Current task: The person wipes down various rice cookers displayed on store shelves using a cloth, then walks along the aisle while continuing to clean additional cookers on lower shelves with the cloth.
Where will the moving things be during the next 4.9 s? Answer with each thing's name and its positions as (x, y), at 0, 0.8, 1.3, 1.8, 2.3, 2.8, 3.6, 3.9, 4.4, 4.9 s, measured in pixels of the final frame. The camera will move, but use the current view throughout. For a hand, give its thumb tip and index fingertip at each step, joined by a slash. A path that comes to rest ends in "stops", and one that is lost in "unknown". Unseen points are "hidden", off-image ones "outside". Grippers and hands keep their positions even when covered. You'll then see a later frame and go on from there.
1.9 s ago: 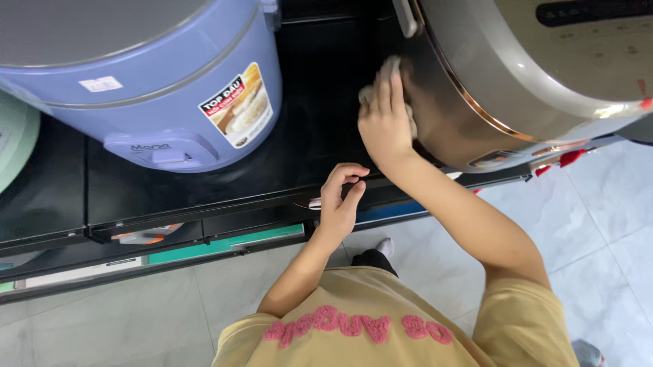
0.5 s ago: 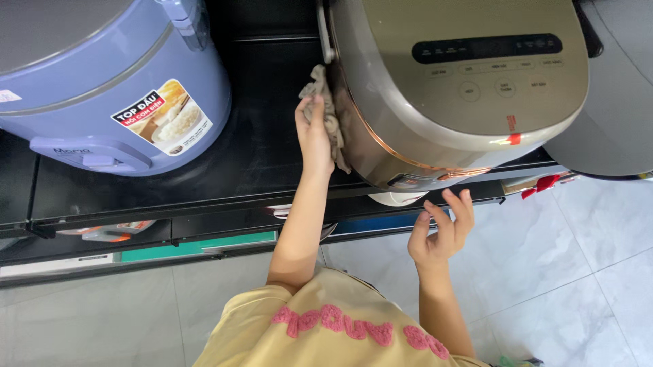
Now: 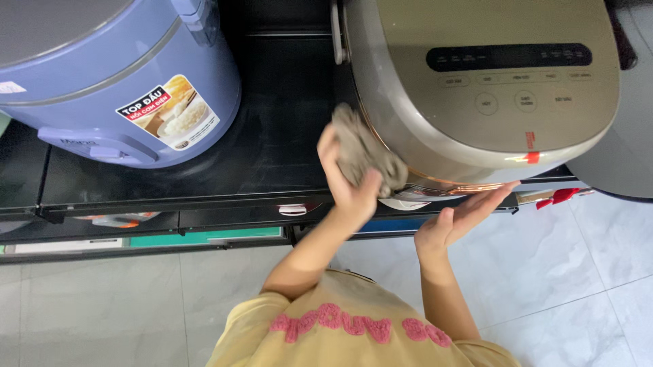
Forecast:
beige cleaning cloth: (365, 153) (343, 113) (329, 75) (370, 182) (338, 146) (407, 220) (381, 107) (411, 162) (431, 176) (477, 211)
left hand: (367, 161)/(334, 134) (341, 111)/(330, 90) (327, 67)/(332, 62) (380, 195)/(354, 174) (345, 151)/(322, 134) (413, 228)/(395, 203) (386, 112)/(366, 90) (417, 183)/(397, 152) (443, 202)/(432, 176) (459, 253)/(504, 234)
right hand: (446, 211)/(509, 187) (440, 205)/(511, 193) (442, 201)/(511, 191) (440, 201)/(513, 188) (453, 211)/(511, 199) (452, 250)/(481, 207) (511, 193)/(574, 192) (494, 198)/(556, 193) (478, 205)/(537, 193) (465, 232)/(527, 202)

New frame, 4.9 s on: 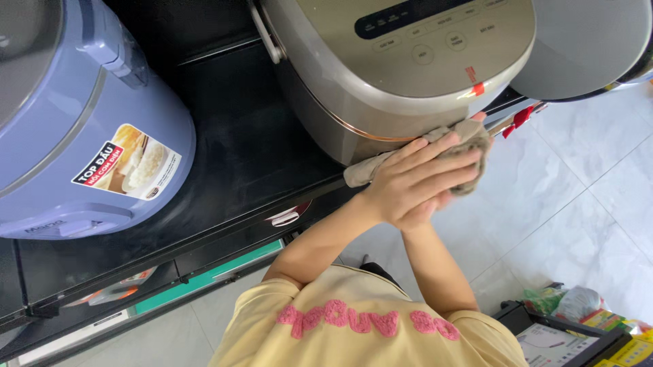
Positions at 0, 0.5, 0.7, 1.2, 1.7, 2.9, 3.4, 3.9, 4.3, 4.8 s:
beige cleaning cloth: (439, 155) (510, 143) (512, 124) (473, 123) (443, 74) (471, 108) (469, 82) (477, 69) (449, 82) (436, 94)
bronze rice cooker with copper trim: (393, 66) (393, 66) (393, 66) (393, 66) (384, 73) (412, 64) (436, 61) (441, 55) (441, 51) (455, 45)
left hand: (438, 195)/(467, 164) (449, 187)/(457, 155) (461, 168)/(467, 137) (443, 140)/(453, 125) (420, 141)/(432, 126) (395, 169)/(387, 158) (403, 169)/(395, 157) (402, 158)/(398, 147) (395, 164)/(389, 151) (394, 162)/(388, 150)
right hand: (436, 176)/(478, 132) (488, 148)/(543, 140) (528, 127)/(557, 111) (472, 136)/(487, 107) (468, 55)/(430, 43) (458, 139)/(484, 108) (459, 113)/(470, 102) (464, 100)/(484, 76) (442, 101)/(459, 67) (433, 91)/(440, 59)

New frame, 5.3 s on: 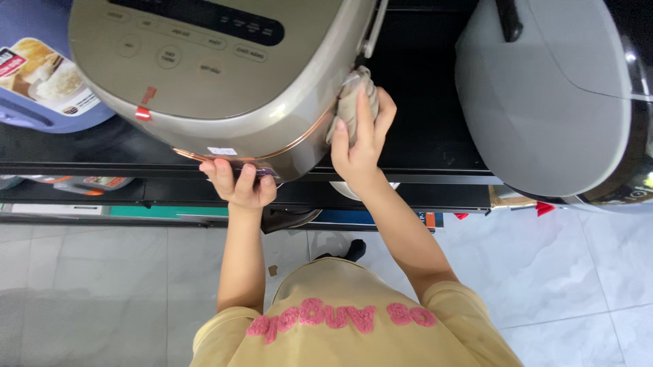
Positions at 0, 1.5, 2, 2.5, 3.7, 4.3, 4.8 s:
beige cleaning cloth: (354, 104) (273, 184) (295, 211) (366, 221) (451, 231) (438, 220) (490, 192)
bronze rice cooker with copper trim: (219, 73) (101, 84) (94, 145) stops
left hand: (266, 177)/(249, 163) (168, 124)/(142, 103) (135, 137)/(99, 115) (234, 142)/(218, 115) (365, 220)/(322, 187) (372, 225)/(341, 176) (396, 276)/(408, 255)
right hand: (341, 123)/(361, 90) (265, 194)/(275, 169) (289, 215)/(306, 193) (359, 221)/(384, 206) (433, 238)/(449, 221) (422, 228)/(432, 211) (473, 211)/(503, 198)

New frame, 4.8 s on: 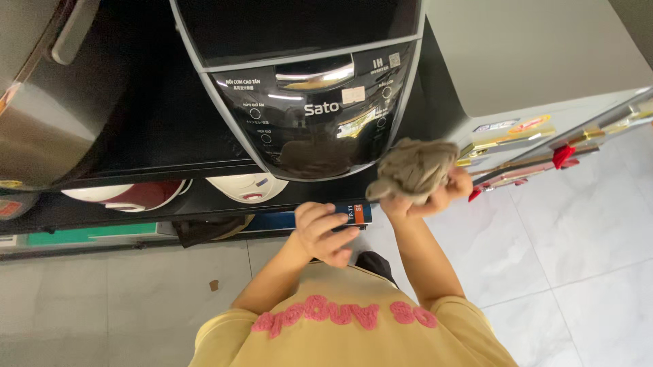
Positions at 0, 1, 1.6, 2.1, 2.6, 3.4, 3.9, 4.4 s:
beige cleaning cloth: (414, 170) (387, 60) (294, 125) (121, 294) (64, 320) (78, 318) outside outside
left hand: (350, 253)/(358, 233) (290, 187)/(287, 174) (272, 238)/(265, 232) (119, 358)/(105, 355) outside outside outside outside
right hand: (403, 187)/(424, 174) (342, 85)/(335, 53) (292, 136)/(285, 122) (123, 298)/(103, 289) (57, 323)/(41, 312) (65, 294)/(64, 290) (46, 356)/(36, 364) outside

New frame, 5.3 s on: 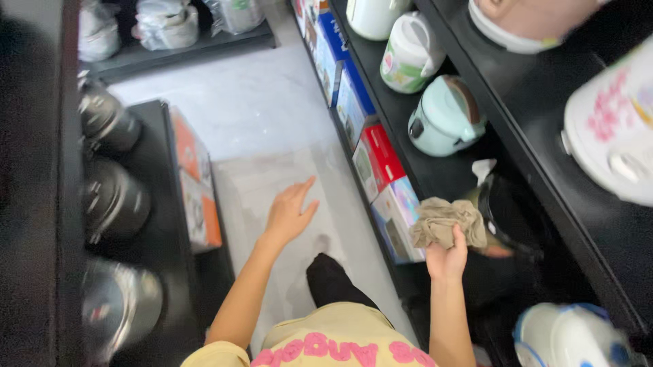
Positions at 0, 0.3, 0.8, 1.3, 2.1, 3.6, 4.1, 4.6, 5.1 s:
beige cleaning cloth: (447, 223) (412, 150) (385, 61) (414, 29) outside (401, 17) outside outside outside
left hand: (314, 205)/(310, 181) (302, 143)/(300, 126) (268, 54)/(266, 50) outside outside outside outside outside outside
right hand: (457, 226)/(448, 212) (425, 149)/(415, 140) (386, 57)/(395, 51) (413, 24)/(422, 22) outside (419, 16)/(417, 12) outside outside outside

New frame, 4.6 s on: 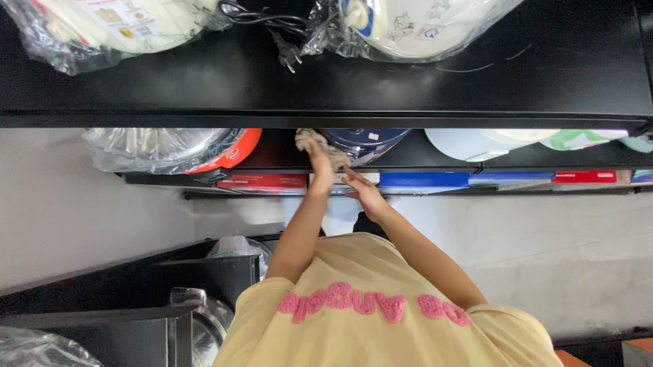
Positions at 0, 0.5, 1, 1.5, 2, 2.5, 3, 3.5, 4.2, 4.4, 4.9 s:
beige cleaning cloth: (320, 149) (320, 162) (336, 155) (330, 166) (332, 171) (331, 163) (322, 173) (337, 157) (324, 167) (332, 161) (349, 153)
left hand: (313, 134)/(313, 127) (302, 139)/(314, 135) (331, 151)/(330, 144) (323, 158)/(329, 156) (325, 178)/(323, 168) (311, 150)/(316, 144) (306, 154)/(317, 145) (317, 148)/(304, 136) (311, 148)/(315, 142) (314, 152)/(307, 138) (329, 124)/(323, 124)
right hand: (349, 176)/(346, 169) (349, 173)/(338, 173) (349, 163)/(349, 164) (355, 169)/(351, 169) (366, 170)/(371, 160) (355, 165)/(352, 159) (334, 163)/(326, 160) (349, 163)/(360, 153) (342, 170)/(340, 161) (354, 170)/(355, 160) (375, 150)/(385, 116)

